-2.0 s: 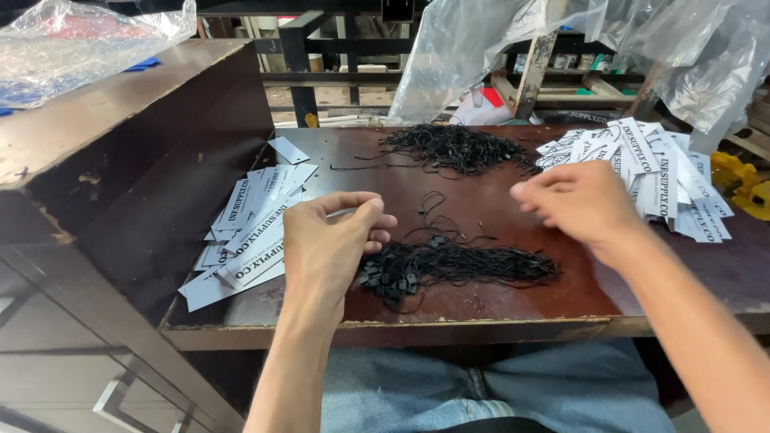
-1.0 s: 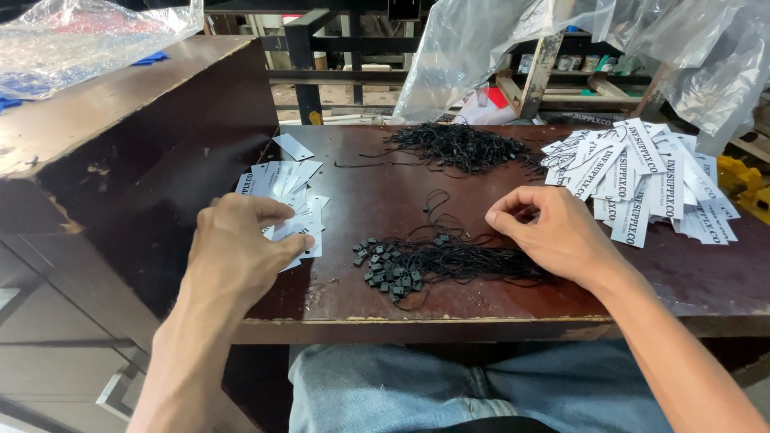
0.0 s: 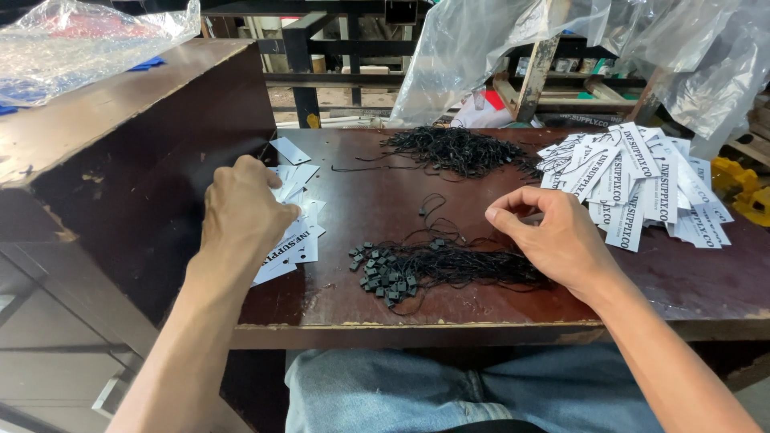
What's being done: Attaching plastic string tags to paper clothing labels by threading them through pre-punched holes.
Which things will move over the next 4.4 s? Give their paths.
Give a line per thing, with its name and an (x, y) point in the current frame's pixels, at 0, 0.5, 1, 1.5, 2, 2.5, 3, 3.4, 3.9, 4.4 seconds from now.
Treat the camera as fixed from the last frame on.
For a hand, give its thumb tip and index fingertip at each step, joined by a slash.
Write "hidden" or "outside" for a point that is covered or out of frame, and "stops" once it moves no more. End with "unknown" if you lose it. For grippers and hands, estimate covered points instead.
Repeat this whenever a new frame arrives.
white paper clothing label: hidden hidden hidden hidden hidden hidden (295, 195) (350, 199) (420, 205) (425, 203)
left hand: (279, 210)/(270, 182) (276, 211)/(266, 183) (287, 212)/(272, 191) (290, 235)/(280, 214) (261, 220)/(269, 208) (279, 218)/(279, 212) (298, 200)/(294, 209) (347, 188)/(336, 191) (443, 220)/(420, 202) (453, 214)/(438, 176)
right hand: (494, 219)/(492, 220) (495, 219)/(494, 220) (496, 217)/(494, 219) (499, 218)/(495, 219) (497, 211)/(494, 212) (497, 213)/(495, 214) (498, 212)/(493, 212) (497, 208)/(495, 202) (448, 217)/(457, 199) (444, 216)/(453, 202)

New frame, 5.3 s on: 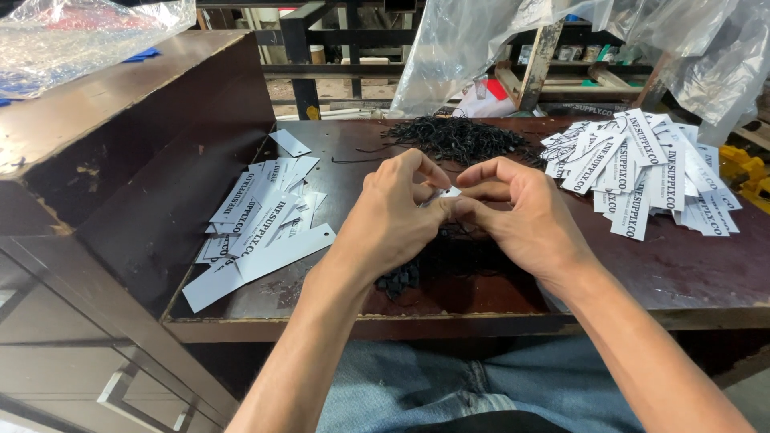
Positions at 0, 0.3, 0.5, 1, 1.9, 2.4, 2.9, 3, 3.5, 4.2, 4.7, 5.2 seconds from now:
white paper clothing label: (443, 195) (440, 193) (446, 197) (450, 202) (452, 217) (440, 241) (437, 207) (433, 206) (418, 204) (406, 199) (401, 184) (416, 173)
black string tag: (458, 213) (455, 213) (457, 213) (461, 215) (463, 190) (456, 190) (453, 166) (453, 166) (446, 164) (450, 167) (444, 173) (415, 180)
left hand: (455, 205)/(443, 189) (457, 197)/(441, 188) (465, 204)/(446, 194) (448, 190)/(452, 188) (455, 182)/(460, 181) (443, 195)/(453, 182) (428, 166)/(422, 166) (421, 164)/(418, 164) (402, 167)/(395, 162) (380, 165)/(374, 164) (368, 171)/(361, 169) (379, 161)/(377, 162)
right hand: (442, 205)/(459, 187) (439, 201)/(456, 188) (441, 204)/(460, 186) (444, 204)/(457, 192) (447, 195)/(455, 183) (449, 185)/(453, 175) (476, 170)/(471, 161) (479, 169)/(474, 162) (497, 170)/(491, 161) (519, 172)/(517, 165) (523, 190)/(520, 185) (469, 210)/(466, 204)

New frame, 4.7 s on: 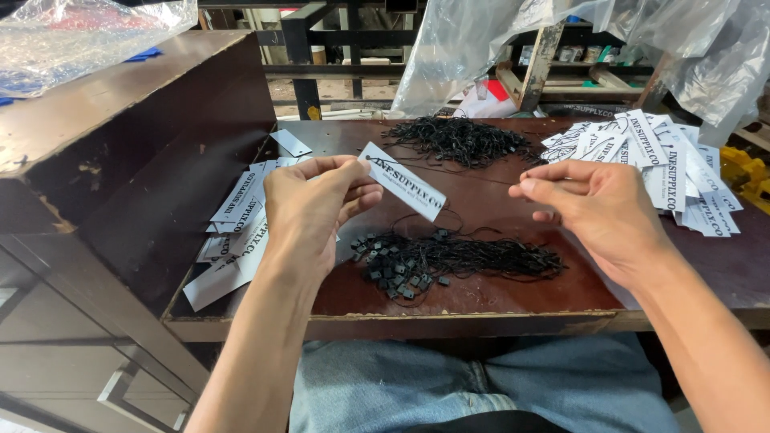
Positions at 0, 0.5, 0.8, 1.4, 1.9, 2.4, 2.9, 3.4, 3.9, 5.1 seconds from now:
white paper clothing label: (403, 182) (418, 171) (433, 169) (534, 131) (665, 131) (656, 126) stops
white paper clothing label: (249, 267) (249, 267) (249, 267) (249, 267) (249, 267) (249, 267) (249, 267) (249, 267) (249, 267) (297, 243)
black string tag: (445, 172) (417, 178) (419, 191) hidden hidden hidden hidden hidden hidden hidden
left hand: (369, 170)/(363, 168) (381, 159)/(378, 161) (395, 157)/(391, 159) (410, 161)/(403, 163) (382, 171)/(388, 175) (371, 187)/(382, 188) (367, 192)/(380, 193) (281, 184)/(288, 192) (286, 210)/(292, 211) (317, 249)/(305, 232)
right hand: (524, 189)/(521, 184) (470, 209)/(468, 202) (482, 192)/(474, 195) (567, 163)/(562, 163) (688, 150)/(683, 158) (562, 167)/(567, 181) (534, 229)/(525, 229) (490, 231)/(488, 231) (497, 215)/(494, 220) (473, 215)/(463, 205)

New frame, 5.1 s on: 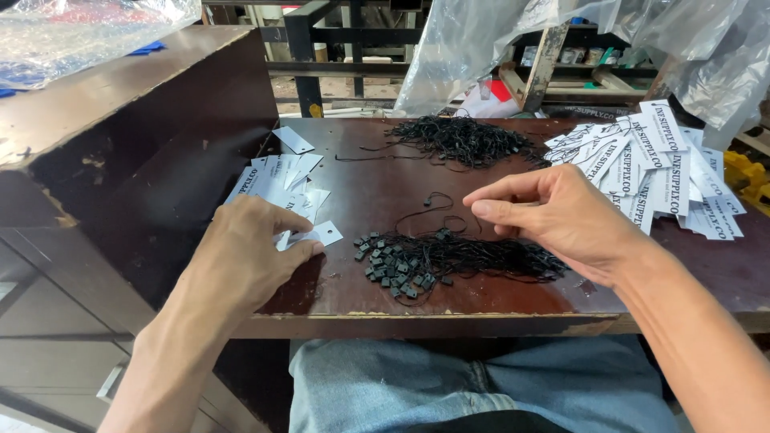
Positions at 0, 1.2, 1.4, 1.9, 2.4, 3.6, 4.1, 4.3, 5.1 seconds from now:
white paper clothing label: (303, 241) (398, 184) (420, 189) (443, 195) (453, 198) (425, 246) (433, 253) (442, 251) (418, 202)
black string tag: (476, 225) (449, 221) (444, 210) (448, 218) (450, 217) (456, 202) (459, 197) (455, 188) (433, 170)
left hand: (320, 247)/(308, 230) (394, 197)/(401, 189) (421, 193)/(427, 190) (448, 194)/(449, 206) (444, 182)/(454, 214) (450, 185)/(448, 199) (452, 185)/(455, 196) (456, 194)/(459, 191) (396, 170)/(388, 168)
right hand: (477, 215)/(467, 205) (454, 212)/(458, 196) (447, 211)/(445, 198) (450, 210)/(461, 189) (451, 211)/(461, 189) (453, 205)/(450, 192) (451, 198)/(447, 193) (452, 200)/(448, 189) (467, 187)/(465, 181)

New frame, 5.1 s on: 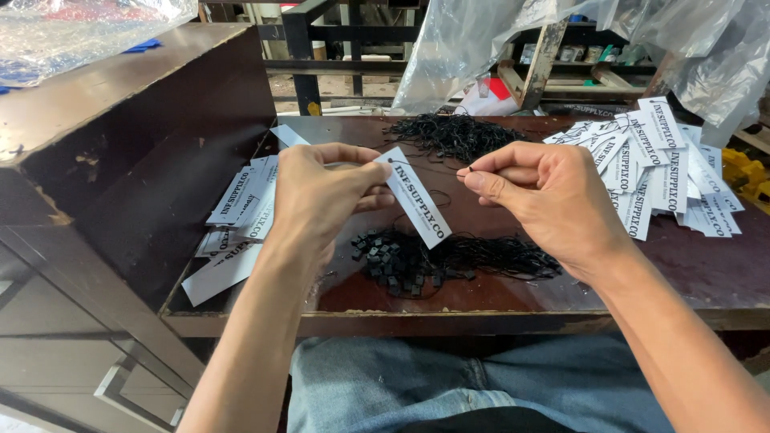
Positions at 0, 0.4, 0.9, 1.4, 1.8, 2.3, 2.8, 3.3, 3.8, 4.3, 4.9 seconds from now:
white paper clothing label: (415, 198) (391, 182) (372, 177) (359, 172) (376, 169) (423, 166) (560, 117) (673, 133) stops
black string tag: (431, 167) (418, 163) (408, 161) (406, 164) (406, 186) hidden hidden hidden hidden hidden hidden
left hand: (394, 168)/(385, 165) (361, 158)/(354, 156) (339, 152)/(337, 157) (326, 154)/(321, 156) (346, 151)/(340, 151) (393, 145)/(384, 148) (385, 158)/(378, 155) (296, 201)/(295, 184) (273, 240)/(278, 221) (270, 234)/(265, 220) (277, 233)/(281, 215)
right hand: (465, 184)/(463, 178) (470, 183)/(468, 175) (476, 184)/(476, 175) (487, 182)/(485, 177) (477, 194)/(476, 191) (464, 201)/(459, 210) (582, 148)/(582, 145) (691, 137)/(690, 154) (572, 230)/(570, 245) (548, 238)/(545, 251) (535, 232)/(533, 247)

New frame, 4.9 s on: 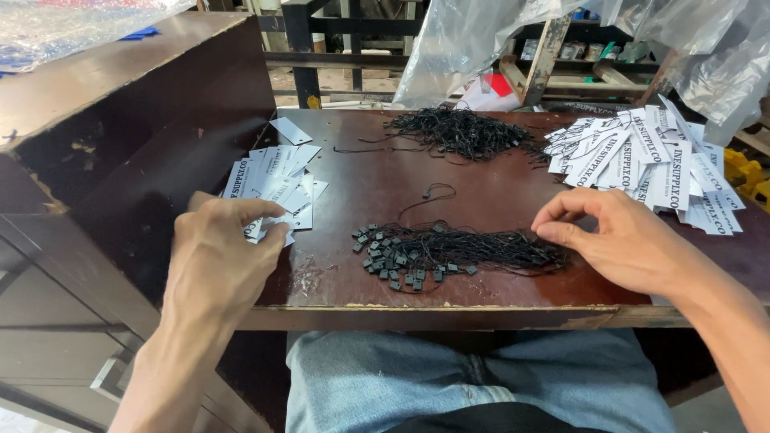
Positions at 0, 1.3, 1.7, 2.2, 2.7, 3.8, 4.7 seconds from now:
white paper clothing label: hidden hidden hidden hidden (288, 161) (390, 163) (444, 188)
black string tag: (527, 236) (504, 216) (511, 218) (508, 220) (500, 212) (480, 211) (467, 203)
left hand: (278, 225)/(281, 207) (279, 212)/(265, 184) (266, 213)/(269, 192) (275, 202)/(272, 188) (266, 157)/(266, 189) (377, 178)/(377, 179) (468, 196)/(457, 194)
right hand: (538, 228)/(535, 243) (524, 194)/(528, 171) (527, 187)/(530, 168) (520, 198)/(522, 181) (509, 205)/(496, 191) (486, 201)/(483, 188) (467, 202)/(466, 194)

